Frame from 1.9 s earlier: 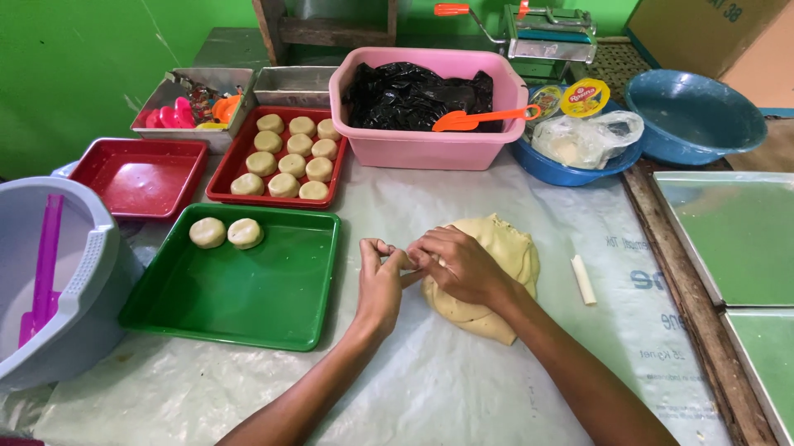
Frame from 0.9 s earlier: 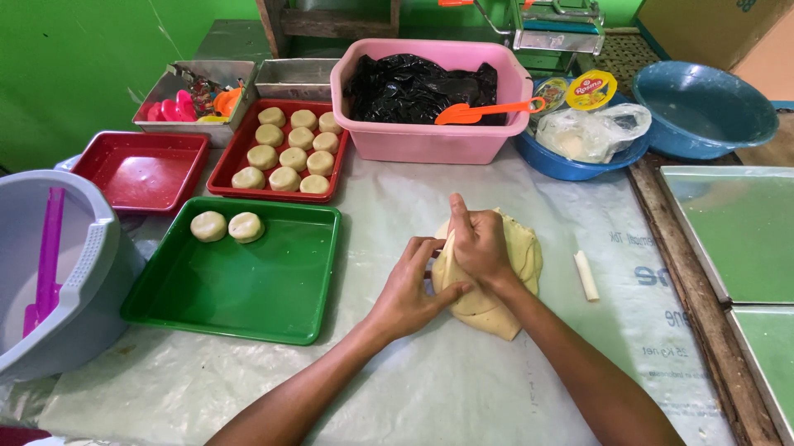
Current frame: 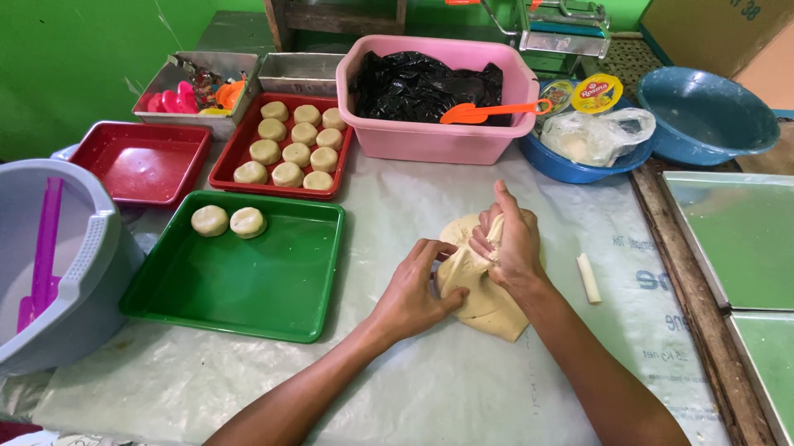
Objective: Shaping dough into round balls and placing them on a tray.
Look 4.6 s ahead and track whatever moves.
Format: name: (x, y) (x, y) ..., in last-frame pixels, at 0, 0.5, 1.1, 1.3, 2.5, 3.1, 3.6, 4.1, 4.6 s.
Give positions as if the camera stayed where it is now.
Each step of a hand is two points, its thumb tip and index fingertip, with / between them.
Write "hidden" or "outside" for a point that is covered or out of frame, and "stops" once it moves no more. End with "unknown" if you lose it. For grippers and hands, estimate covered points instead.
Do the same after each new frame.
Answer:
small round portion of dough: (495, 232) (520, 237) (526, 241) (509, 223) (387, 240) (392, 263) (388, 252) (420, 270) (423, 275)
left hand: (463, 296)/(452, 254) (455, 275)/(446, 241) (461, 281)/(467, 262) (469, 287)/(465, 270) (405, 213)/(411, 208) (408, 218)/(402, 262) (402, 228)/(414, 234) (445, 269)/(435, 257) (442, 271)/(445, 255)
right hand: (503, 184)/(500, 239) (537, 187)/(526, 240) (550, 187)/(536, 238) (541, 191)/(517, 214) (410, 270)/(421, 228) (442, 242)/(441, 223) (458, 275)/(449, 265) (464, 246)/(455, 249) (461, 240)/(443, 238)

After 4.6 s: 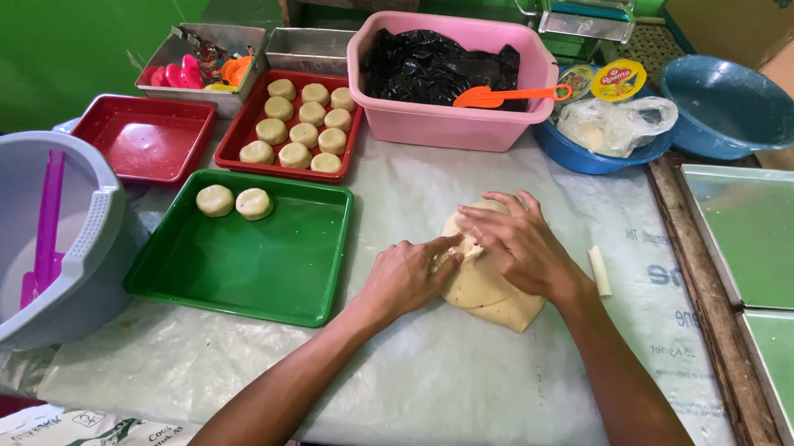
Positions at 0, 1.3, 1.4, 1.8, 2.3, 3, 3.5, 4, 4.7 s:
small round portion of dough: (434, 263) (435, 264) (435, 263) (406, 240) (433, 253) (418, 246) (438, 244) (503, 259) (483, 233)
left hand: (455, 260)/(458, 244) (456, 262)/(460, 254) (455, 262)/(460, 254) (410, 203)/(441, 212) (439, 217)/(458, 208) (427, 217)/(422, 254) (409, 200)/(461, 217) (415, 222)/(495, 249) (444, 235)/(456, 203)
right hand: (477, 229)/(457, 226) (482, 265)/(480, 256) (481, 262)/(480, 258) (483, 244)/(474, 237) (446, 245)/(448, 236) (459, 237)/(449, 218) (450, 257)/(446, 219) (482, 241)/(469, 245) (506, 232)/(480, 206)

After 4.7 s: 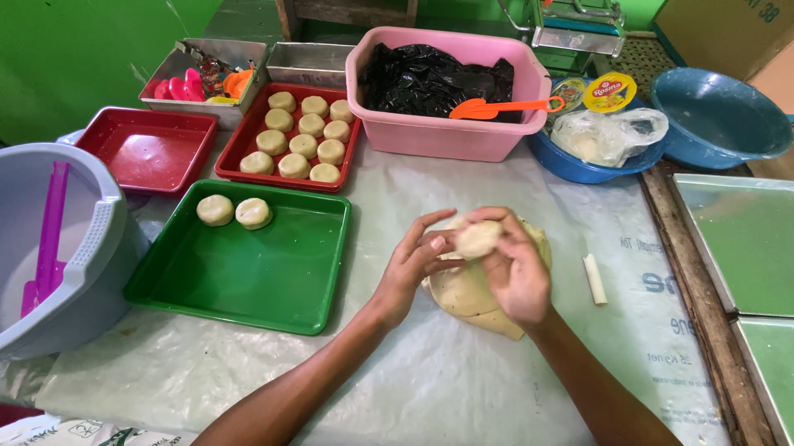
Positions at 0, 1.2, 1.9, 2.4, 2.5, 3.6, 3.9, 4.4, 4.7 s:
small round portion of dough: (478, 239) (398, 245) (406, 249) (421, 258) (421, 258) (408, 263) (407, 260) (408, 258) (420, 257)
left hand: (439, 241)/(451, 210) (421, 224)/(424, 249) (425, 229)/(429, 243) (439, 237)/(454, 223) (446, 240)/(454, 224) (425, 228)/(406, 269) (432, 235)/(421, 258) (421, 251)/(424, 222) (412, 225)/(439, 227)
right hand: (501, 238)/(475, 213) (458, 264)/(451, 257) (463, 250)/(451, 247) (443, 256)/(431, 241) (441, 256)/(430, 245) (450, 244)/(445, 234) (451, 243)/(446, 234) (449, 243)/(444, 236) (437, 259)/(439, 226)

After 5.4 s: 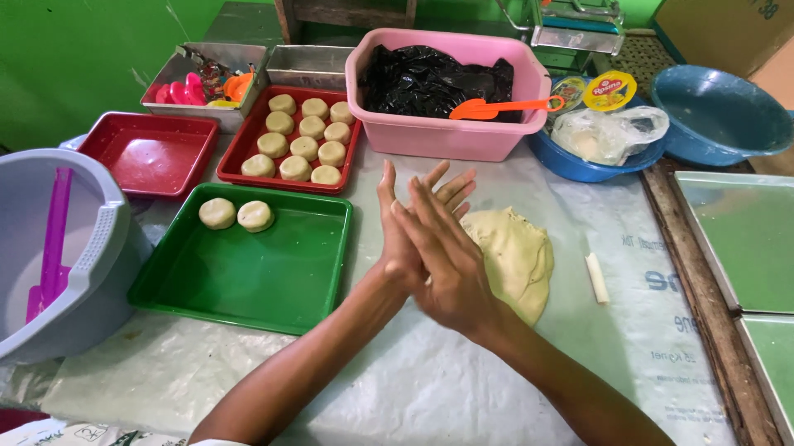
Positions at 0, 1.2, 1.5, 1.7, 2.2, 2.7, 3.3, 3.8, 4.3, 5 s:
small round portion of dough: hidden (466, 246) (421, 248) (471, 253) (446, 257) (420, 253) (435, 262) hidden hidden (450, 263)
left hand: (385, 169)/(447, 160) (449, 268)/(439, 175) (391, 213)/(379, 155) (486, 307)/(455, 189) (443, 249)/(416, 171) (415, 219)/(385, 153) (455, 272)/(410, 167) (439, 248)/(407, 165) (473, 280)/(442, 183) (453, 279)/(429, 170)
right hand: (389, 262)/(390, 207) (494, 193)/(469, 144) (435, 244)/(423, 192) (487, 226)/(474, 162) (477, 249)/(450, 185) (460, 266)/(425, 204) (485, 248)/(438, 206) (458, 244)/(418, 216) (488, 244)/(448, 208) (475, 259)/(462, 202)

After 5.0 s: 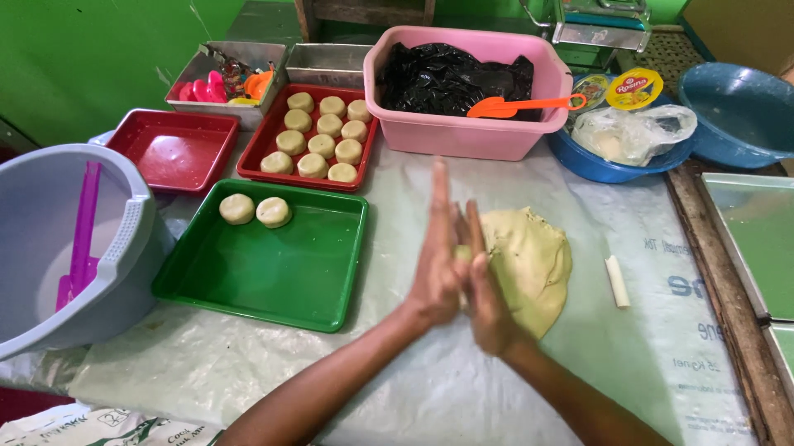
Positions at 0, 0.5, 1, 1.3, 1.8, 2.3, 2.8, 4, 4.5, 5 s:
small round portion of dough: (463, 258) (436, 250) (463, 226) (465, 232) (469, 238) (467, 243) (471, 248) stops
left hand: (465, 273)/(442, 166) (420, 180)/(424, 178) (474, 230)/(473, 223) (478, 232)/(478, 225) (483, 242)/(466, 201) (479, 240)/(456, 191) (487, 264)/(463, 191) (485, 256)/(465, 197) (481, 248)/(458, 198) (488, 263)/(461, 190)
right hand: (488, 254)/(475, 198) (429, 276)/(432, 220) (450, 247)/(464, 204) (454, 247)/(462, 207) (454, 253)/(459, 212) (455, 262)/(451, 218) (459, 276)/(450, 222) (453, 270)/(452, 231) stops

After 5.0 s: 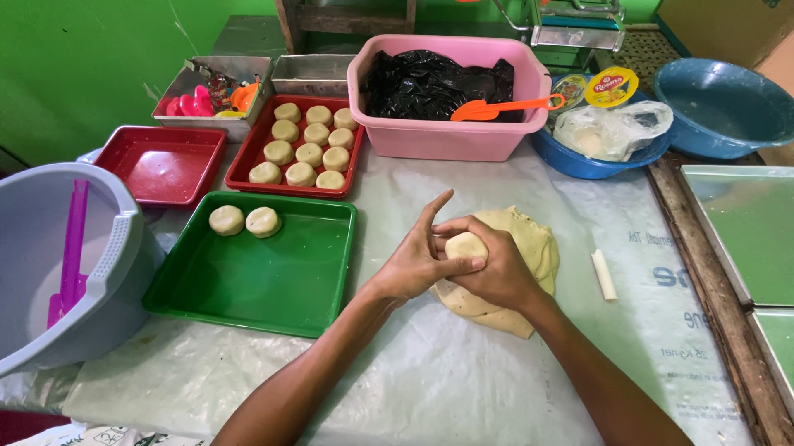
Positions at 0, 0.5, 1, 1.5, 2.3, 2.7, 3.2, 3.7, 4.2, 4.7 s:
left hand: (476, 264)/(448, 192) (474, 256)/(450, 195) (466, 238)/(456, 196) (474, 253)/(457, 197) (471, 244)/(448, 191) (456, 228)/(437, 189) (477, 254)/(456, 202) (470, 251)/(448, 192) (471, 247)/(445, 196) (481, 257)/(444, 189)
right hand: (441, 272)/(437, 230) (436, 268)/(434, 239) (438, 268)/(433, 238) (438, 267)/(437, 237) (443, 266)/(434, 224) (440, 259)/(441, 211) (446, 252)/(450, 232) (442, 265)/(441, 245) (437, 275)/(434, 234) (443, 260)/(451, 214)

